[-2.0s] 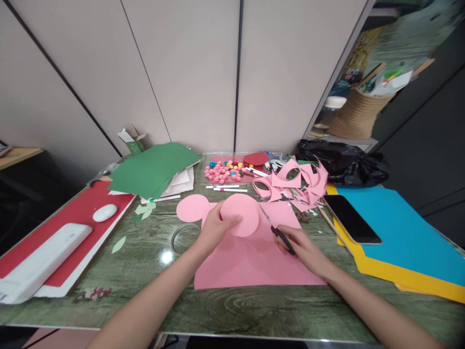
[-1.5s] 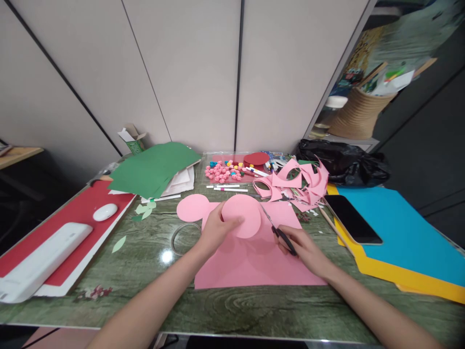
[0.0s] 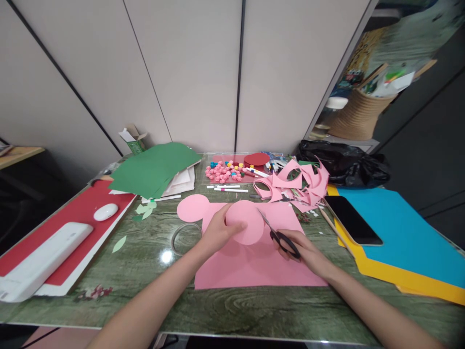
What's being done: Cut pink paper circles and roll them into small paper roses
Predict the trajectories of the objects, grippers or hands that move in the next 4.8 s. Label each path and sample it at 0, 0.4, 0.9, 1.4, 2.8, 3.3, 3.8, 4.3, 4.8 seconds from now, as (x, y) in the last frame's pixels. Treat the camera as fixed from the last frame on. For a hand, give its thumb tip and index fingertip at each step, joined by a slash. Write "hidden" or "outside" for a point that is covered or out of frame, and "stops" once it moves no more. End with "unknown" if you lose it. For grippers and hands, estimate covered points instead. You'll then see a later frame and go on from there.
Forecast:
left hand: (248, 223)/(244, 206) (248, 222)/(243, 207) (244, 220)/(242, 207) (241, 216)/(239, 206) (241, 216)/(239, 207) (244, 218)/(244, 206) (241, 219)/(241, 208) (239, 215)/(237, 205) (242, 219)/(243, 208)

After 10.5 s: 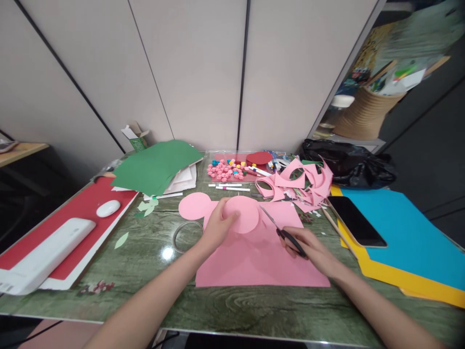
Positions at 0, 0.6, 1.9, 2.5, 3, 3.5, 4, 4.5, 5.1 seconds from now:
black-handled scissors: (280, 232) (280, 232) (278, 232) (278, 232) (278, 233) (279, 233) (278, 232) (279, 230) (318, 195)
right hand: (284, 236)/(286, 249) (284, 236)/(286, 249) (281, 235)/(287, 250) (282, 237)/(285, 251) (281, 237)/(287, 251) (281, 238)/(284, 251) (281, 238)/(289, 253) (281, 235)/(292, 250) (328, 195)/(316, 207)

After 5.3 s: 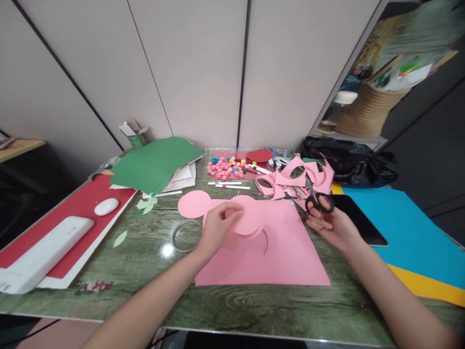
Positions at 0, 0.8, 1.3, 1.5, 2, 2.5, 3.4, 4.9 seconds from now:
pink paper circle: (244, 214) (240, 204) (249, 211) (250, 212) (249, 211) (248, 211) (252, 213) (248, 208)
black-handled scissors: (315, 197) (277, 232) (279, 231) stops
left hand: (241, 212)/(241, 210) (240, 213)/(236, 198) (248, 221)/(246, 204) (249, 221)/(246, 204) (247, 221)/(245, 203) (246, 221)/(246, 203) (250, 226)/(252, 209) (244, 221)/(250, 210)
right hand: (320, 198)/(310, 208) (279, 237)/(277, 249) (282, 235)/(277, 246) (282, 235)/(278, 245) (280, 234)/(282, 247) (281, 234)/(288, 250) (283, 236)/(280, 246) (282, 235)/(290, 251)

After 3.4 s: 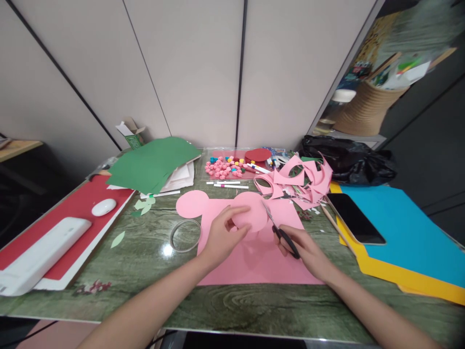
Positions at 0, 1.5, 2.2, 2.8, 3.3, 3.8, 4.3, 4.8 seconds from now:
left hand: (247, 226)/(249, 209) (242, 221)/(247, 210) (249, 228)/(252, 211) (244, 225)/(251, 217) (246, 223)/(248, 210) (248, 226)/(252, 214) (244, 225)/(251, 219) (245, 222)/(248, 212)
right hand: (281, 235)/(277, 246) (280, 235)/(288, 251) (281, 235)/(279, 246) (280, 234)/(287, 250) (278, 234)/(283, 249) (279, 235)/(278, 247) (279, 233)/(284, 249) (278, 233)/(283, 248)

